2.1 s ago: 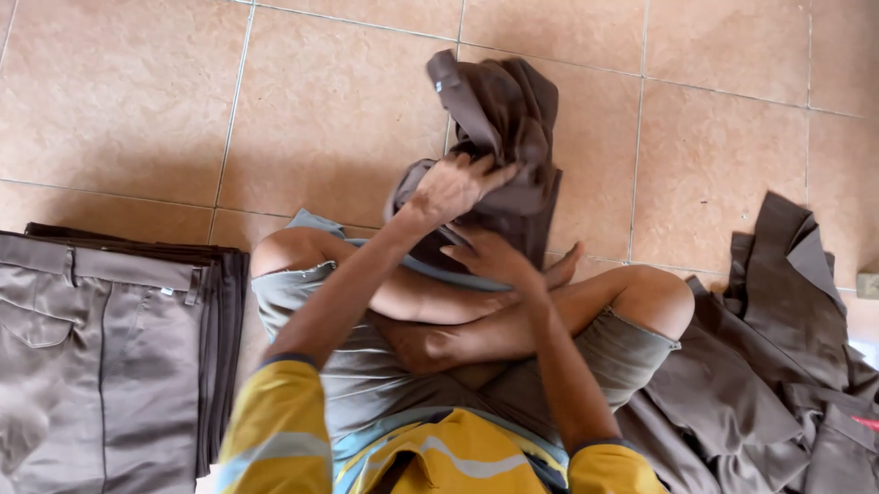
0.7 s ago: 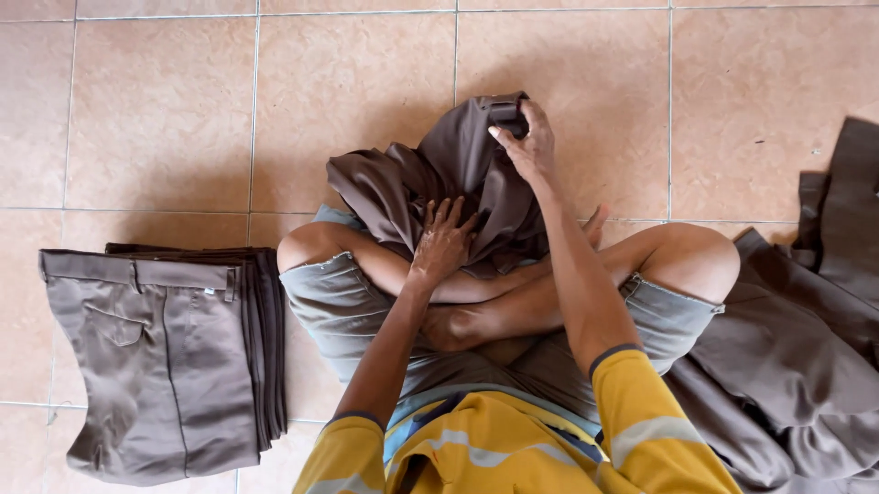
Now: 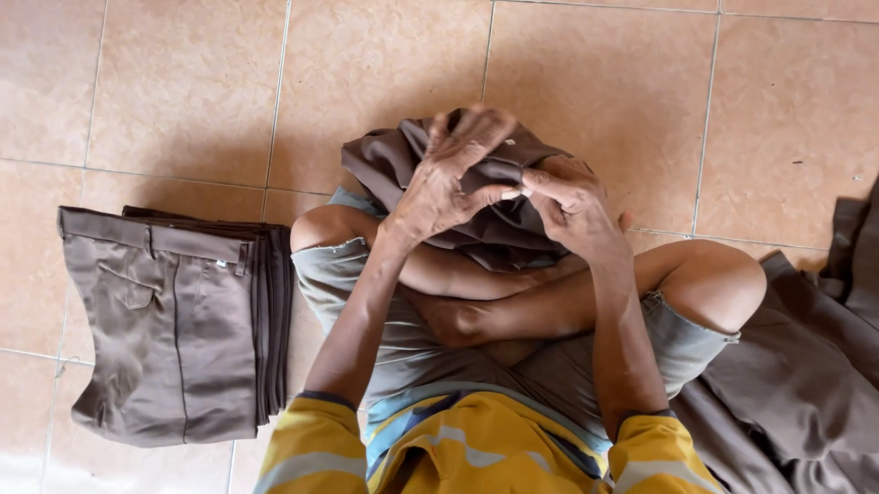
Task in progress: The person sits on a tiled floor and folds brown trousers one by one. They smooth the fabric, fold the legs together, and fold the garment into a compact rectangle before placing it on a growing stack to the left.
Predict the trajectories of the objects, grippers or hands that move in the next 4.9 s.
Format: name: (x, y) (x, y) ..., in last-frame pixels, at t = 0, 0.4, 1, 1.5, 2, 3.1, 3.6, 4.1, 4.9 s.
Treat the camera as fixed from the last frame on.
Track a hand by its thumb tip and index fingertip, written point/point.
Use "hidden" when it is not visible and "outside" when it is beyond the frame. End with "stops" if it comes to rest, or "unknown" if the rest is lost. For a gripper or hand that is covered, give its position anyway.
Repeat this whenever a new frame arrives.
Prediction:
brown trousers: (474, 192) (472, 187) (471, 183) (483, 177) (478, 185) (466, 131) (462, 138) (484, 146) (546, 129)
left hand: (517, 196)/(510, 125) (429, 152)/(428, 166) (425, 137)/(427, 151) (561, 150)/(570, 145) (521, 147)/(515, 137) (318, 152)/(304, 158) (296, 148)/(274, 157) (298, 163)/(284, 173) (287, 162)/(290, 175)
right hand: (530, 182)/(514, 174) (587, 169)/(595, 144) (540, 201)/(559, 179) (556, 183)/(560, 163) (539, 164)/(557, 136) (497, 211)/(527, 169) (576, 229)/(608, 161) (583, 197)/(600, 200) (763, 142)/(772, 163)

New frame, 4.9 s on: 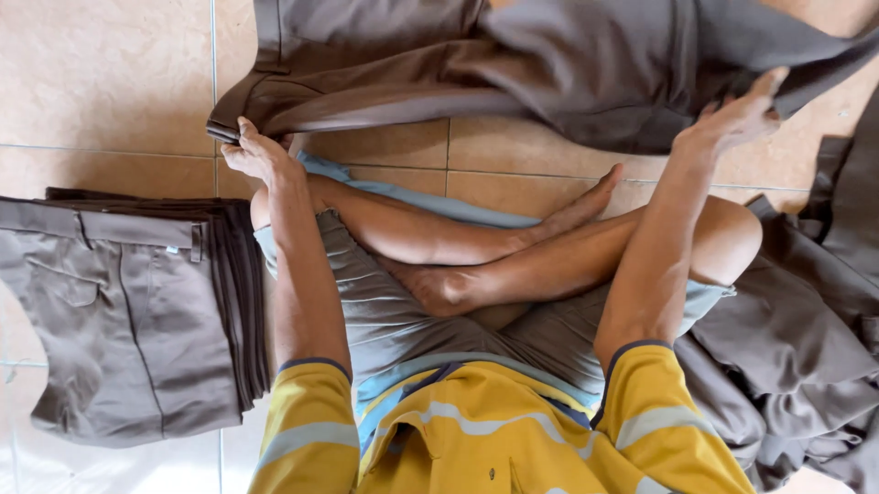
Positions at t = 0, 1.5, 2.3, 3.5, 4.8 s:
brown trousers: (536, 69) (515, 82) (546, 75) (408, 46) (401, 51)
left hand: (238, 122)/(244, 138) (240, 115)/(246, 125) (253, 101)/(206, 143) (292, 69)/(294, 56) (264, 93)/(266, 83)
right hand: (768, 74)/(772, 97) (532, 145)/(524, 129) (539, 130)/(528, 125) (598, 103)/(606, 102) (638, 123)/(640, 94)

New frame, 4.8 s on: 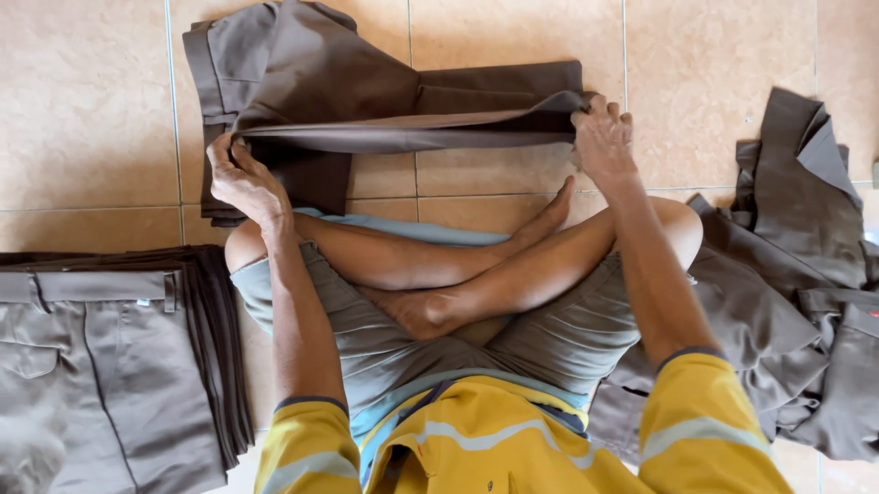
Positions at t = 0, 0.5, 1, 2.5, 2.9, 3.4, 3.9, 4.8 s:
brown trousers: (364, 99) (365, 95) (374, 101) (410, 83) (377, 85) (376, 113) (371, 110) (383, 117)
left hand: (233, 145)/(235, 135) (228, 152)/(237, 142) (229, 156)/(238, 145) (193, 74)/(193, 69) (174, 157)/(190, 168) (365, 169)/(337, 128) (371, 175)/(354, 133) (386, 184)/(377, 143)
right hand: (581, 148)/(579, 123) (609, 90)/(610, 86) (600, 84)/(622, 95) (698, 37)/(689, 45) (591, 122)/(592, 113) (575, 161)/(561, 156) (547, 142)/(551, 144) (577, 133)/(571, 130)

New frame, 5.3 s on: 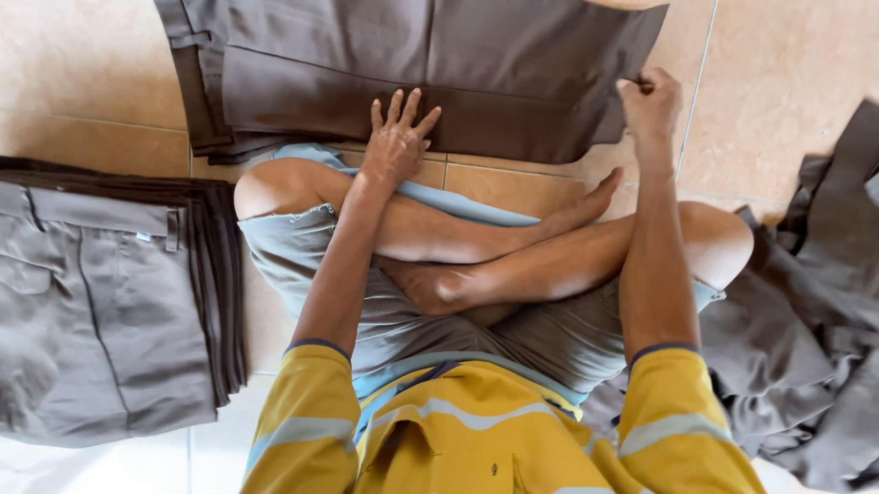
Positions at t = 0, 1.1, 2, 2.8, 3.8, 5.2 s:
brown trousers: (412, 71) (440, 56) (462, 62) (467, 53) (431, 41) (424, 64)
left hand: (424, 141)/(439, 107) (430, 128)/(426, 94) (442, 132)/(440, 112) (444, 127)/(440, 117) (456, 108)/(440, 106) (428, 119)/(429, 89)
right hand: (618, 85)/(626, 93) (636, 119)/(651, 100) (662, 107)/(710, 86) (567, 68)/(563, 67) (638, 94)/(646, 97) (616, 95)/(667, 91)

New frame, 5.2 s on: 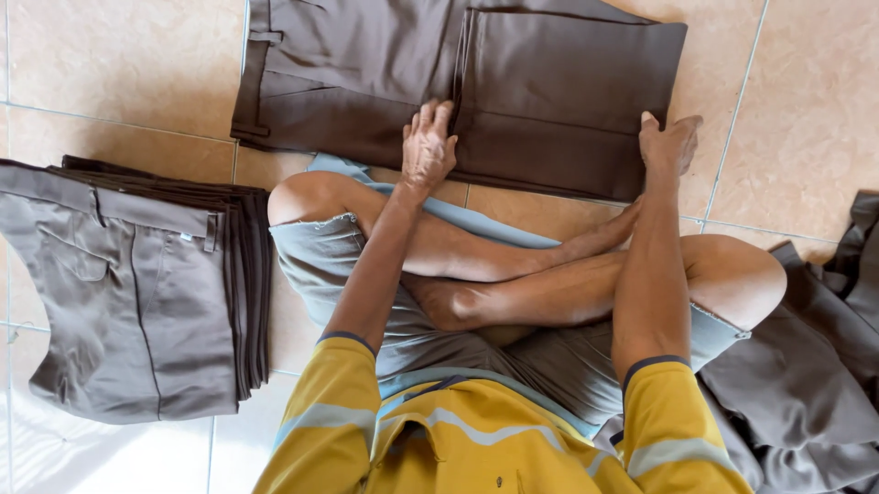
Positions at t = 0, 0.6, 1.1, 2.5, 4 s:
brown trousers: (453, 89) (519, 106) (433, 76) (519, 87) (524, 93)
left hand: (453, 141)/(455, 113) (504, 160)/(512, 148) (502, 191)/(510, 165) (483, 149)/(456, 96) (507, 169)/(462, 103)
right hand: (646, 121)/(701, 118) (755, 94)/(762, 117) (465, 21)/(457, 25) (585, 136)/(623, 129) (640, 24)/(658, 2)

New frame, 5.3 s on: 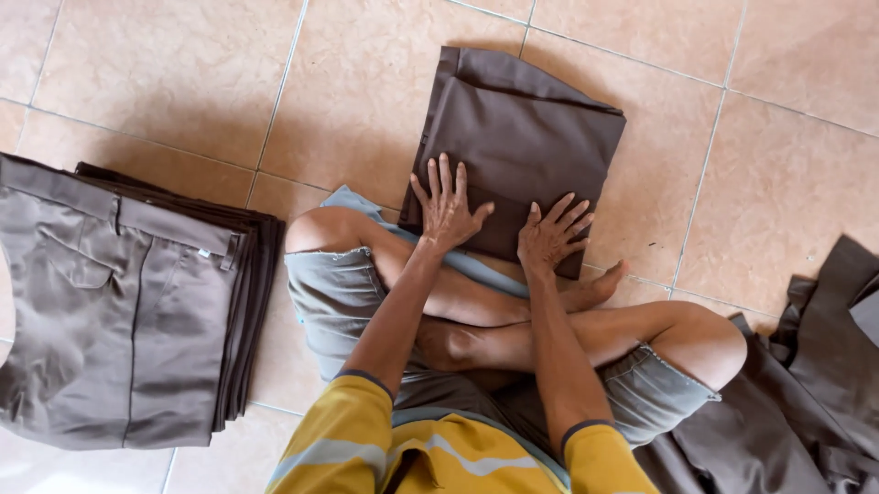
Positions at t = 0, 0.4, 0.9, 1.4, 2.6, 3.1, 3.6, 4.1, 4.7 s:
brown trousers: (515, 154) (519, 152) (518, 160) hidden (532, 159) (548, 152) (528, 142) (523, 147) (520, 144)
left hand: (493, 209)/(460, 159) (456, 163)/(434, 134) (457, 156)/(435, 118) unknown
right hand: (535, 200)/(574, 193) (535, 199)/(573, 190) (547, 230)/(580, 219) (545, 221)/(537, 230) (574, 216)/(605, 221) (526, 206)/(558, 198) (532, 249)/(549, 244) (544, 255)/(540, 260) (530, 267)/(527, 258)

